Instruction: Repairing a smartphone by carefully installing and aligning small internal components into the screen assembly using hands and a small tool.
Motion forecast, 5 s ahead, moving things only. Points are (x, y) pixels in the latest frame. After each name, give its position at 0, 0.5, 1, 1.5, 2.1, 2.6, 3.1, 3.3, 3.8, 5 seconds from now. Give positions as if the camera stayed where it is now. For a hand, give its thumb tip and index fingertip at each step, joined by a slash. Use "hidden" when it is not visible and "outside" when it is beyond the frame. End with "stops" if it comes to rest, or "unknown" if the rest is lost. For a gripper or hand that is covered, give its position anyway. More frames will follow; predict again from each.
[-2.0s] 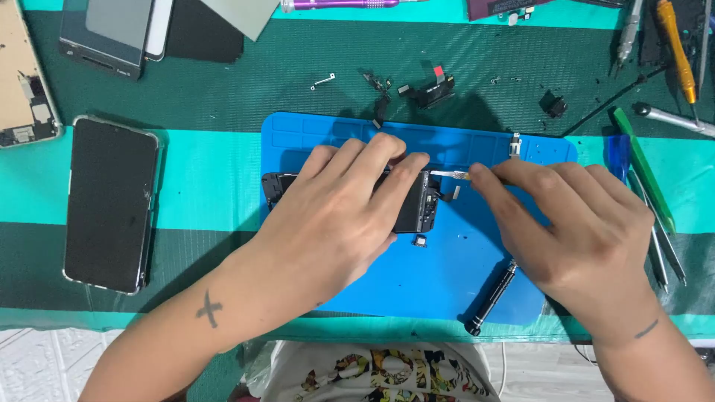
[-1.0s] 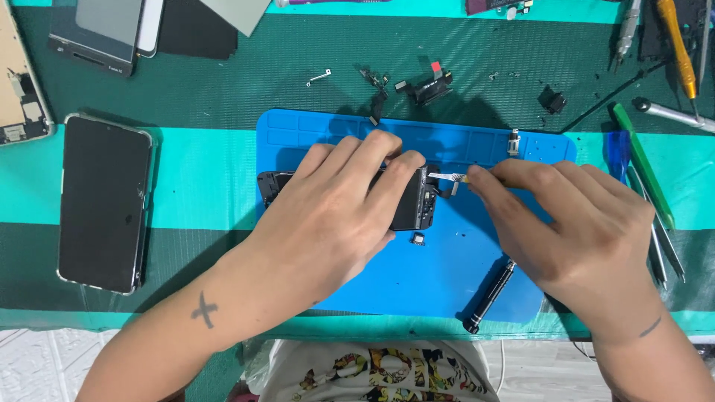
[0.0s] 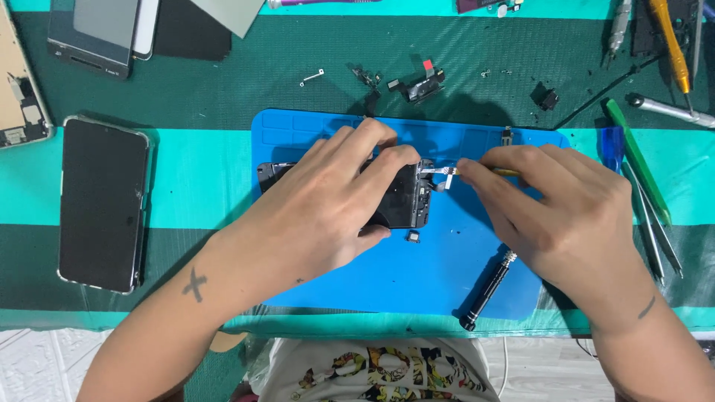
black phone screen assembly: (344, 195) (345, 196) (341, 192) (389, 174) (400, 141) (427, 216) (405, 242) (400, 243) (393, 246) (388, 254)
yellow-handled blade tool: (516, 173) (518, 175) (529, 170) (566, 162) (500, 214) (543, 208) (615, 185) outside outside (671, 278)
left hand: (390, 235)/(411, 161) (389, 235)/(411, 159) (386, 203)/(397, 160) (345, 128)/(329, 119) (327, 104)/(314, 83) (457, 317)/(465, 180) (448, 296)/(461, 210) (456, 293)/(458, 225) (467, 299)/(472, 242) (471, 296)/(474, 255)
right hand: (473, 175)/(460, 170) (475, 180)/(464, 170) (480, 175)/(478, 161) (565, 166)/(546, 151) (476, 250)/(473, 190) (522, 226)/(502, 233) (630, 170)/(627, 177) (678, 199)/(636, 156) outside/(673, 252) (580, 262)/(580, 256)

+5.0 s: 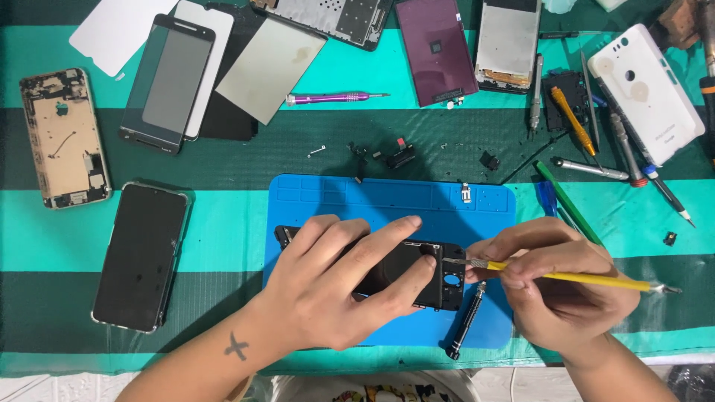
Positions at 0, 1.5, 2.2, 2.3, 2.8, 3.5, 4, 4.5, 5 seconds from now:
black phone screen assembly: (372, 268) (372, 265) (378, 269) (378, 267) (401, 236) (382, 258) (384, 313) (384, 311) (396, 331)
yellow-handled blade tool: (564, 276) (557, 267) (558, 246) (532, 240) (537, 223) (546, 235) (494, 299) (502, 294) (567, 300)
left hand: (432, 296)/(431, 265) (435, 309)/(422, 250) (434, 310)/(419, 234) (437, 310)/(415, 228) (430, 314)/(424, 229) (377, 262)/(396, 151) (440, 324)/(461, 250) (440, 320)/(459, 255) (418, 301)/(467, 257)
right hand: (508, 270)/(509, 267) (504, 263)/(503, 258) (532, 246)/(512, 244) (508, 250)/(493, 238) (482, 238)/(505, 229) (476, 244)/(522, 241) (440, 295)/(473, 308) (448, 296)/(478, 307) (537, 284)/(532, 278)

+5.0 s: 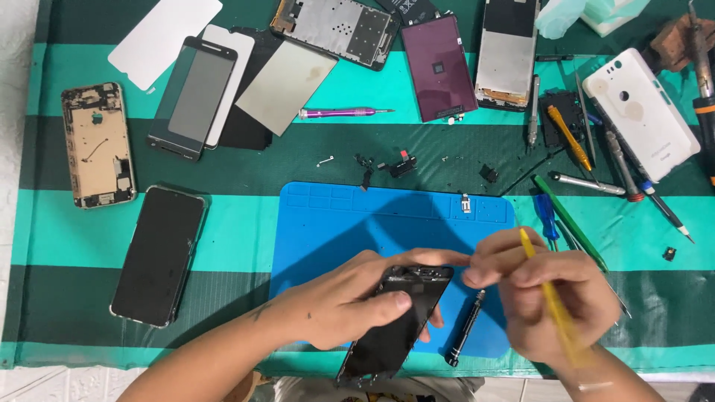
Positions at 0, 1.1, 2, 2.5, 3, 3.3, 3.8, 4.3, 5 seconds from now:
black phone screen assembly: (393, 324) (393, 324) (392, 325) (380, 306) (380, 291) (376, 297) (373, 288) stops
yellow-handled blade tool: (553, 299) (528, 263) (519, 266) (509, 269) (508, 259) (508, 252) (533, 250) (532, 250) (512, 233)
left hand: (413, 294)/(462, 259) (400, 275)/(461, 281) (404, 277)/(455, 305) (383, 272)/(418, 270) (386, 241)/(414, 255) (388, 236)/(412, 252) (378, 222)/(408, 239) stops
right hand: (525, 284)/(521, 279) (498, 275)/(474, 272) (484, 275)/(465, 270) (461, 281)/(462, 269) (466, 264)/(462, 255) (474, 261)/(464, 251) (497, 257)/(487, 252) (498, 256)/(490, 254) (480, 246)/(471, 244)

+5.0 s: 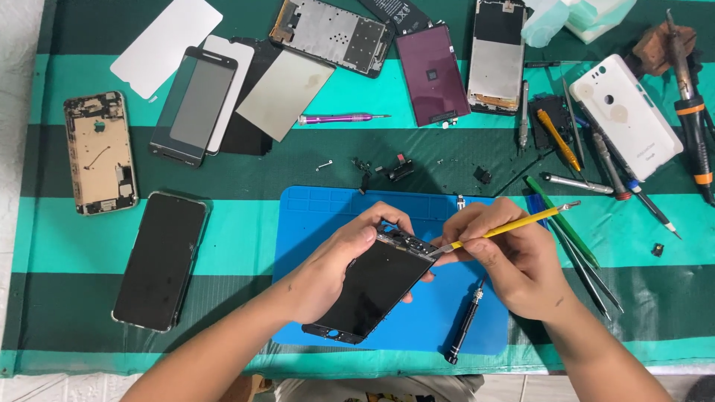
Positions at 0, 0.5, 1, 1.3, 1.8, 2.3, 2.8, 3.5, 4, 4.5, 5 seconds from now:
black phone screen assembly: (370, 285) (368, 289) (367, 289) (364, 290) (365, 292) (362, 294) (362, 294) (350, 278) (347, 278) (358, 241) (363, 245)
yellow-handled blade tool: (505, 228) (495, 228) (490, 229) (486, 230) (484, 231) (480, 230) (475, 229) (465, 214) (466, 233) stops
left hand: (375, 222)/(404, 238) (383, 227)/(411, 247) (381, 227)/(408, 248) (379, 228)/(407, 249) (383, 229)/(409, 249) (384, 230)/(407, 250) (382, 229)/(405, 248) (366, 219)/(390, 231) (375, 221)/(394, 242) (400, 274)/(389, 204) (394, 270)/(387, 197)
right hand: (475, 242)/(466, 240) (466, 245)/(462, 246) (457, 249)/(453, 248) (454, 250)/(449, 250) (452, 252)/(447, 253) (448, 256)/(441, 255) (442, 254)/(437, 262) (484, 230)/(556, 117) (428, 258)/(419, 245) (429, 245)/(421, 234) (415, 262)/(422, 238)

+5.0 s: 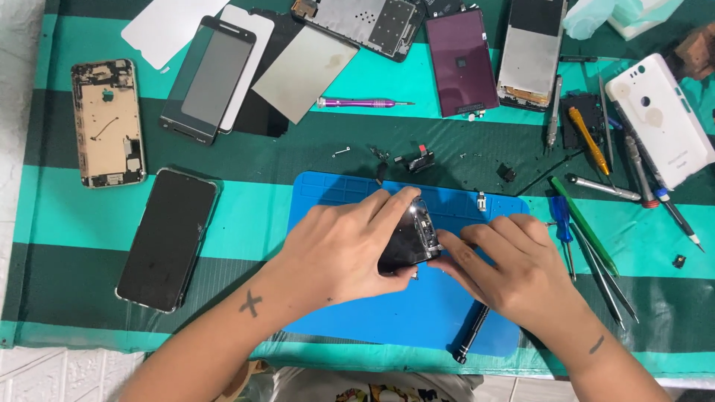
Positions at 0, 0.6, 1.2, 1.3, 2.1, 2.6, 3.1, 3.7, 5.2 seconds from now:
yellow-handled blade tool: (494, 236) (493, 245) (491, 244) (491, 245) (490, 249) (493, 251) (488, 246) (490, 249) (495, 250)
right hand: (434, 260)/(444, 236) (432, 273)/(444, 250) (432, 264)/(440, 243) (432, 266)/(441, 244) (433, 269)/(439, 246) (430, 264)/(442, 249) (429, 263)/(442, 250) (431, 264)/(443, 253) (426, 262)/(438, 234)

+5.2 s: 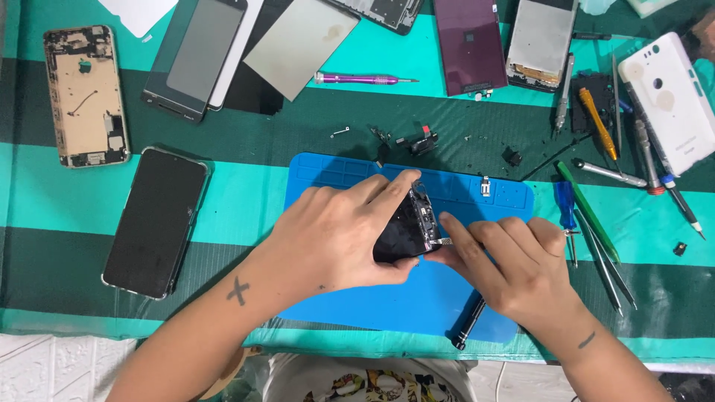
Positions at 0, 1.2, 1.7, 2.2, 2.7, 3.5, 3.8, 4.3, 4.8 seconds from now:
black phone screen assembly: (382, 229) (386, 225) (394, 217) (398, 211) (408, 232) (414, 232) (412, 230) (414, 231) (418, 236)
yellow-handled blade tool: (503, 237) (512, 232) (517, 222) (519, 226) (549, 243) (552, 244) (546, 241) (556, 234) (559, 241)
left hand: (413, 261)/(413, 171) (428, 249)/(424, 168) (439, 234)/(421, 162) (440, 233)/(418, 178) (428, 243)/(420, 235) (423, 240)/(424, 240) (424, 236)/(421, 240) (432, 238)/(433, 234) (432, 238)/(441, 238)
right hand: (430, 249)/(444, 220) (443, 251)/(457, 220) (456, 225)/(464, 204) (457, 222)/(466, 206) (492, 234)/(489, 222) (486, 232)/(490, 225) (477, 231)/(486, 223) (493, 225)/(494, 214) (496, 246)/(497, 228)

